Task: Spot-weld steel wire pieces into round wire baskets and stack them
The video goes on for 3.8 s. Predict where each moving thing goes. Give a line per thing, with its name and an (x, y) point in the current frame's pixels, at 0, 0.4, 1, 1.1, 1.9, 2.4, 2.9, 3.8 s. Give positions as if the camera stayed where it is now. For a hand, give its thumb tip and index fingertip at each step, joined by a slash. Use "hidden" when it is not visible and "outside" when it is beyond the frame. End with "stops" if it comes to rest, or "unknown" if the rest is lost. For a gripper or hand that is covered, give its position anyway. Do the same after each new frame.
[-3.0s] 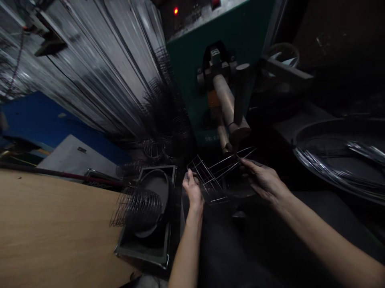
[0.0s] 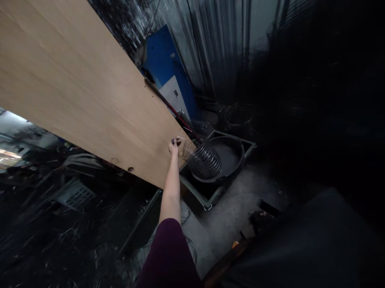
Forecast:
round wire basket: (187, 149) (348, 175) outside outside outside outside outside outside
left hand: (177, 137)/(181, 139) (317, 138)/(307, 145) outside outside/(365, 189) unknown

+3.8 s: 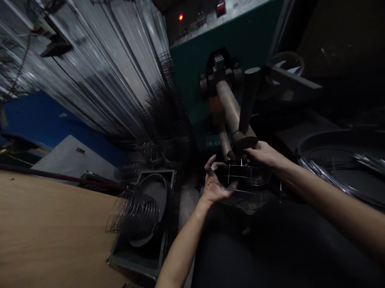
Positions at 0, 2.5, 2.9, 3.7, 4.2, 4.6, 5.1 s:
round wire basket: (239, 178) (252, 186) (252, 186) (245, 182) (235, 180) (233, 179) (246, 187)
U-shaped steel wire: hidden outside (318, 165) (250, 161) (236, 165) (232, 166) (253, 157)
left hand: (238, 183)/(214, 158) outside (339, 168)/(354, 177) (229, 179)/(214, 157) (222, 176)/(205, 155) (219, 174)/(202, 153) (227, 188)/(221, 164)

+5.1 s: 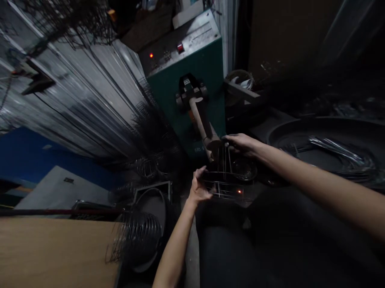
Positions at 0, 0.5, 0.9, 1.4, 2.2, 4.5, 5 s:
round wire basket: (229, 182) (264, 227) (264, 227) (264, 227) (262, 229) (220, 178) (215, 177)
U-shaped steel wire: (229, 156) (261, 174) (244, 177) (252, 177) (252, 170) (223, 157) (228, 157)
left hand: (215, 187)/(205, 167) (234, 203)/(222, 180) (261, 192)/(258, 193) (275, 186)/(262, 186) (256, 252)/(256, 230) (212, 177)/(193, 163) (206, 176)/(189, 163)
right hand: (219, 137)/(223, 141) (332, 196)/(316, 183) (233, 168)/(224, 164) (255, 177)/(247, 170) (256, 195)/(257, 196) (211, 146)/(219, 148) unknown

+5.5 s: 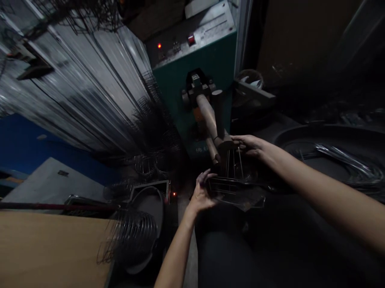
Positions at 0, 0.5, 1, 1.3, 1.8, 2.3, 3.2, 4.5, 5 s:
round wire basket: (236, 190) (260, 202) outside outside (283, 285) (280, 278) (284, 273) (230, 212) (236, 188)
U-shaped steel wire: (240, 160) (267, 184) (258, 199) (240, 191) (223, 167) (222, 163) (226, 163) (246, 161) hidden
short steel wire piece: hidden hidden hidden hidden hidden hidden hidden outside (345, 203)
left hand: (219, 200)/(206, 172) (246, 190)/(249, 198) (239, 195)/(239, 205) (228, 197)/(232, 190) (215, 174)/(216, 171) (215, 169)/(216, 170) (216, 168)/(216, 171) (201, 198)/(204, 202) (204, 184)/(210, 191)
right hand: (229, 138)/(236, 141) (273, 216)/(261, 214) (280, 206)/(273, 207) (267, 196)/(246, 184) (245, 172)/(231, 166) (237, 170)/(231, 164) (235, 164)/(237, 164) outside unknown

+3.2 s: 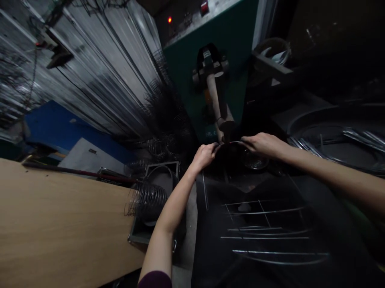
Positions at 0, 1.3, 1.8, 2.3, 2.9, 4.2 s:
round wire basket: (268, 228) (230, 185) (238, 165) (221, 163) (216, 164) (208, 165)
U-shaped steel wire: (232, 142) (253, 142) hidden hidden hidden hidden
short steel wire piece: hidden outside (347, 181) (251, 152) (235, 150) hidden
left hand: (221, 147)/(221, 150) (205, 172)/(207, 175) (208, 161)/(213, 167) (197, 164)/(203, 168) (192, 163)/(197, 165) (186, 158)/(191, 159)
right hand: (240, 143)/(242, 144) outside unknown

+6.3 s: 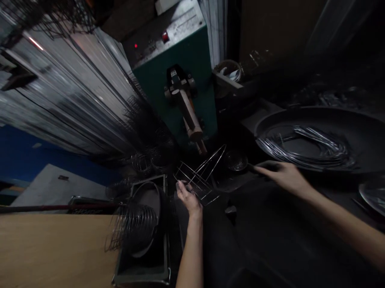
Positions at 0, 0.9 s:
right hand: (258, 167)/(258, 168) (209, 161)/(213, 160)

